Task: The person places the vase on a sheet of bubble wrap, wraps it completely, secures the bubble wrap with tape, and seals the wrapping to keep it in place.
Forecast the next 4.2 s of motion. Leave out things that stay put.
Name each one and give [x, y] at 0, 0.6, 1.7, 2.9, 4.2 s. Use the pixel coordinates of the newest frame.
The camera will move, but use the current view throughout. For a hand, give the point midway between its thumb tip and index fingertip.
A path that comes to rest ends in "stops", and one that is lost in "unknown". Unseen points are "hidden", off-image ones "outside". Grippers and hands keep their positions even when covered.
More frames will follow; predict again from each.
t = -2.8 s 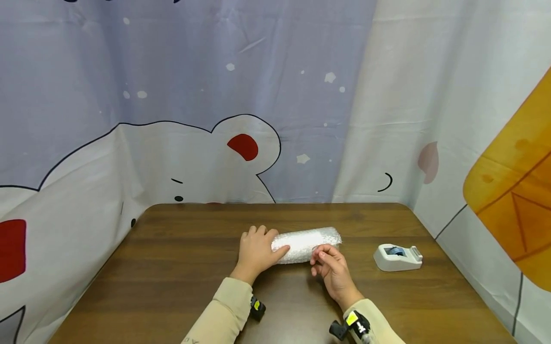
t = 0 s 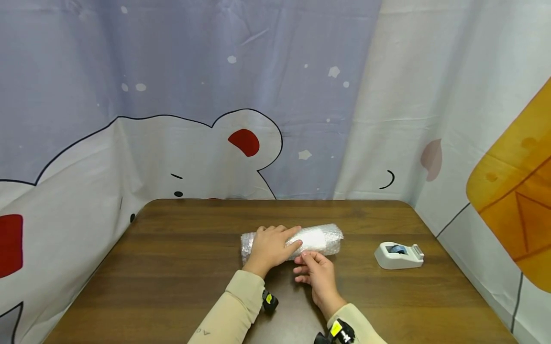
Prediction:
bubble-wrapped vase: [292, 244] [291, 244] [291, 243] [291, 242] [297, 233]
right hand: [301, 254] [301, 264] [302, 242] [300, 240] [307, 231]

